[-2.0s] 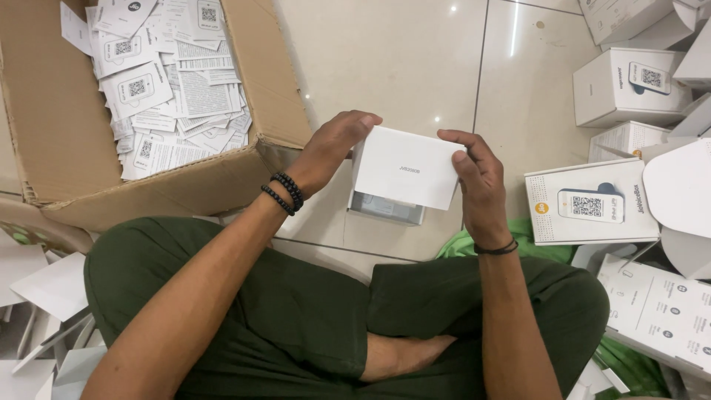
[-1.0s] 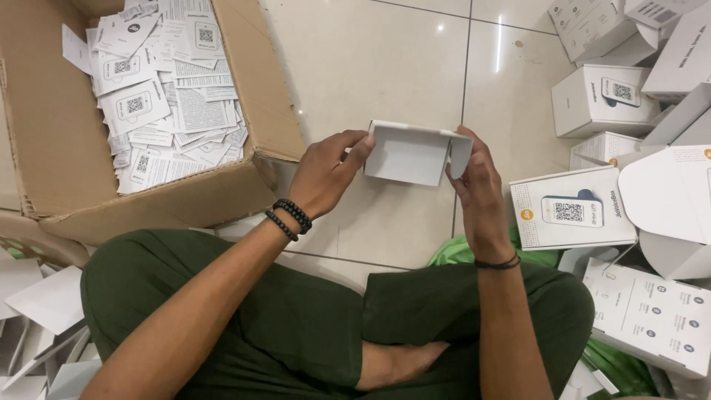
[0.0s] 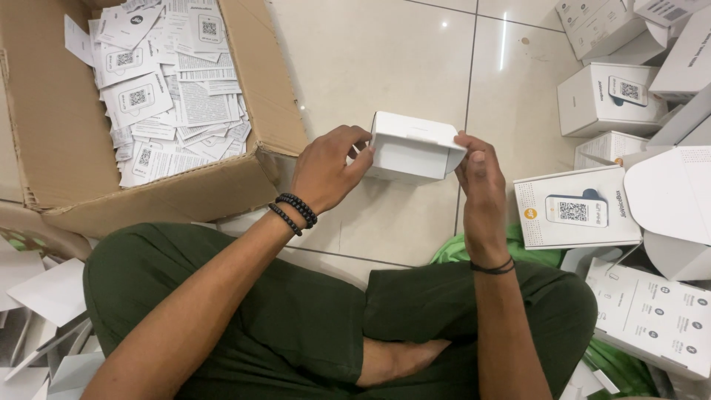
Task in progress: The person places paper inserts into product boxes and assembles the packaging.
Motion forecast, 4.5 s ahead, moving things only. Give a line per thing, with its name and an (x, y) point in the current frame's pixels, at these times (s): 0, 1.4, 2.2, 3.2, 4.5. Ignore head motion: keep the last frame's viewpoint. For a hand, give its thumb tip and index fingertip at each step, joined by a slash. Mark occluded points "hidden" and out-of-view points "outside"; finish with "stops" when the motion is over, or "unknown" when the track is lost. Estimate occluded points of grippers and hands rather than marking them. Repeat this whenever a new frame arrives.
white product box with QR picture: (414, 147) (440, 119) hidden hidden hidden
white product box with QR picture: (575, 208) (575, 208) (575, 208) (607, 235) (375, 190)
left hand: (371, 145)/(365, 145) (363, 221)/(378, 155) (365, 227)/(382, 161) (546, 213)/(537, 174) (361, 147)/(355, 133)
right hand: (481, 155)/(457, 140) (462, 143)/(485, 144) (371, 144)/(371, 131) (621, 240)/(641, 232) (386, 239)/(403, 232)

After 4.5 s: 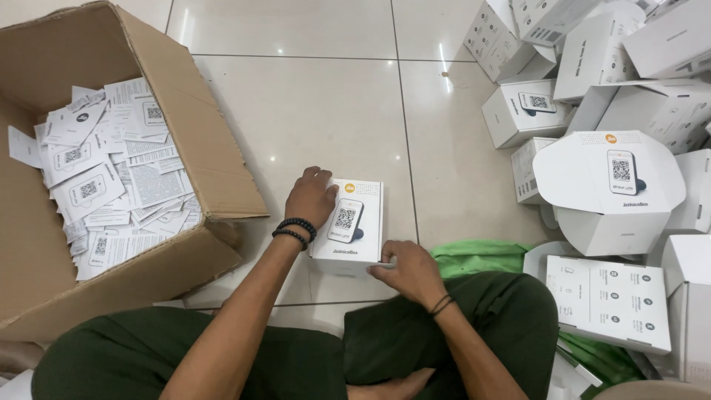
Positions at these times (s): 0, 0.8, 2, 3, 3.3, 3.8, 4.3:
white product box with QR picture: (349, 227) (374, 194) (372, 203) stops
leaflet with round Jio logo: hidden hidden hidden (149, 107) (175, 146) (179, 141) (182, 144)
JioVoiceBox leaflet with QR code: (88, 191) (88, 191) (88, 191) (88, 191) (88, 191) (88, 191) (112, 148)
left hand: (334, 187)/(327, 175) (347, 215)/(345, 190) (150, 164)/(156, 162) (135, 131)/(139, 128) (137, 184)/(146, 178) (154, 183)/(151, 152) (131, 145)/(127, 150)
right hand: (371, 271)/(387, 260) (370, 216)/(386, 169) (185, 180)/(162, 173) (166, 170)/(164, 152) (179, 155)/(169, 146) (190, 161)/(178, 132) (199, 158)/(175, 136)

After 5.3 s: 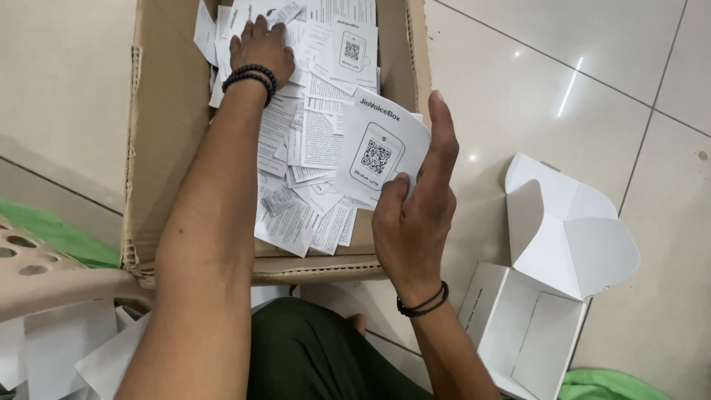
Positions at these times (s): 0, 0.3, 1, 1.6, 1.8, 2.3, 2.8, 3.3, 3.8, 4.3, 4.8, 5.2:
JioVoiceBox leaflet with QR code: (378, 152) (378, 161) (514, 279) (484, 320) (471, 319) (491, 363) stops
small clear plastic packet: (287, 13) (273, 34) (499, 266) hidden hidden hidden hidden hidden hidden hidden hidden hidden
folded white cardboard divider: hidden hidden hidden hidden hidden hidden hidden hidden outside (577, 395) (505, 334) (509, 349)
left hand: (285, 52)/(278, 25) (269, 41)/(267, 23) (497, 250)/(488, 240) (508, 306)/(509, 293) (503, 302)/(503, 288) outside outside outside outside (517, 368)/(515, 335) (477, 348)/(489, 329) outside/(488, 377)
right hand: (403, 185)/(440, 107) (401, 177)/(438, 97) (513, 284)/(508, 246) (483, 327)/(515, 286) (474, 326)/(507, 289) outside outside outside outside outside (517, 332)/(526, 310) (526, 374)/(546, 366)

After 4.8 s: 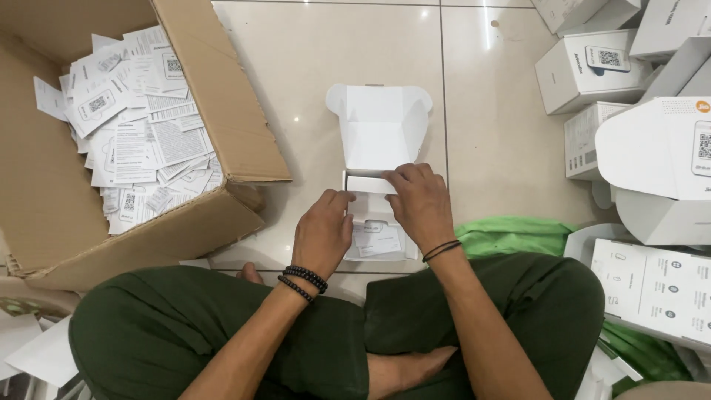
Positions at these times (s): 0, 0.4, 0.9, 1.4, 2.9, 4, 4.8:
folded white cardboard divider: (371, 200) (367, 206) (362, 214) (362, 214) hidden hidden hidden
white cardboard insert with notches: hidden hidden outside outside (390, 187) (366, 212) (361, 231)
left hand: (349, 218)/(352, 199) (286, 223)/(279, 197) outside outside (366, 215)/(360, 157) (338, 236)/(340, 189) (354, 201)/(323, 165)
right hand: (390, 199)/(386, 177) (337, 198)/(335, 181) outside outside (411, 183)/(418, 144) (373, 232)/(390, 184) (386, 241)/(410, 210)

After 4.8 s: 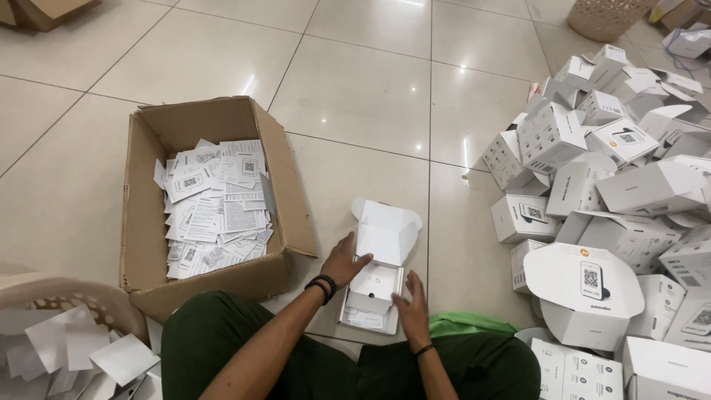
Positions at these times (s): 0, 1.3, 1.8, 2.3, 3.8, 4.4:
white product box with QR picture: (378, 269) (381, 264) (377, 272) (382, 274) (403, 241) (429, 204)
left hand: (372, 258)/(348, 233) (331, 221)/(349, 225) (369, 270)/(357, 236) (360, 247)/(354, 249) (369, 291)/(380, 254) (359, 302)/(361, 252)
right hand: (394, 292)/(412, 271) (458, 252)/(424, 244) (397, 280)/(411, 259) (419, 273)/(412, 261) (411, 280)/(427, 270) (444, 218)/(454, 219)

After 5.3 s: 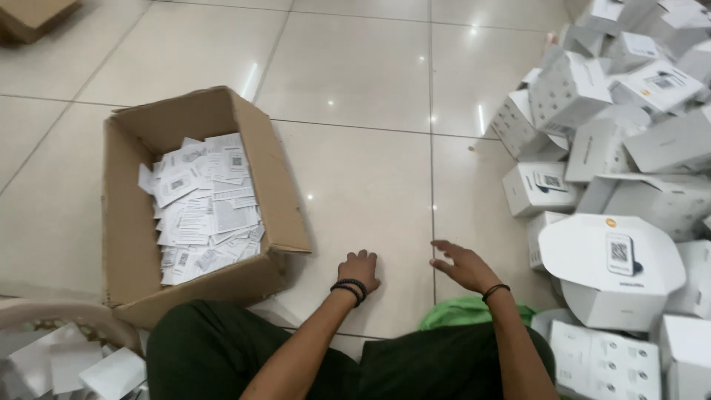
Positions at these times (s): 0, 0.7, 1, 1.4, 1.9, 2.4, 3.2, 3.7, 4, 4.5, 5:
white product box with rounded flaps: (611, 267) (627, 219) (601, 202) (495, 222) (383, 260) (378, 242) stops
bunch of printed leaflets: hidden hidden hidden hidden hidden hidden (243, 206) (201, 153) (231, 191) (202, 183) (214, 197)
leaflet with round Jio logo: hidden hidden hidden hidden hidden hidden hidden hidden (247, 172) (260, 189) (250, 211)
left hand: (373, 282)/(370, 258) (555, 208)/(551, 213) (533, 179)/(534, 182) (433, 216)/(441, 221) (367, 265)/(377, 240) (321, 212)/(329, 193) (259, 216)/(234, 198) (200, 175)/(192, 164) (216, 219)/(234, 207) (186, 191)/(198, 188) (186, 191)/(199, 192)
right hand: (431, 263)/(433, 246) (587, 253)/(629, 251) (605, 259)/(648, 256) (528, 251)/(528, 235) (460, 261)/(461, 249) (392, 263)/(389, 253) (238, 210)/(238, 209) (256, 185)/(255, 174) (253, 178)/(247, 182) (272, 175)/(268, 169) (243, 198)/(245, 180)

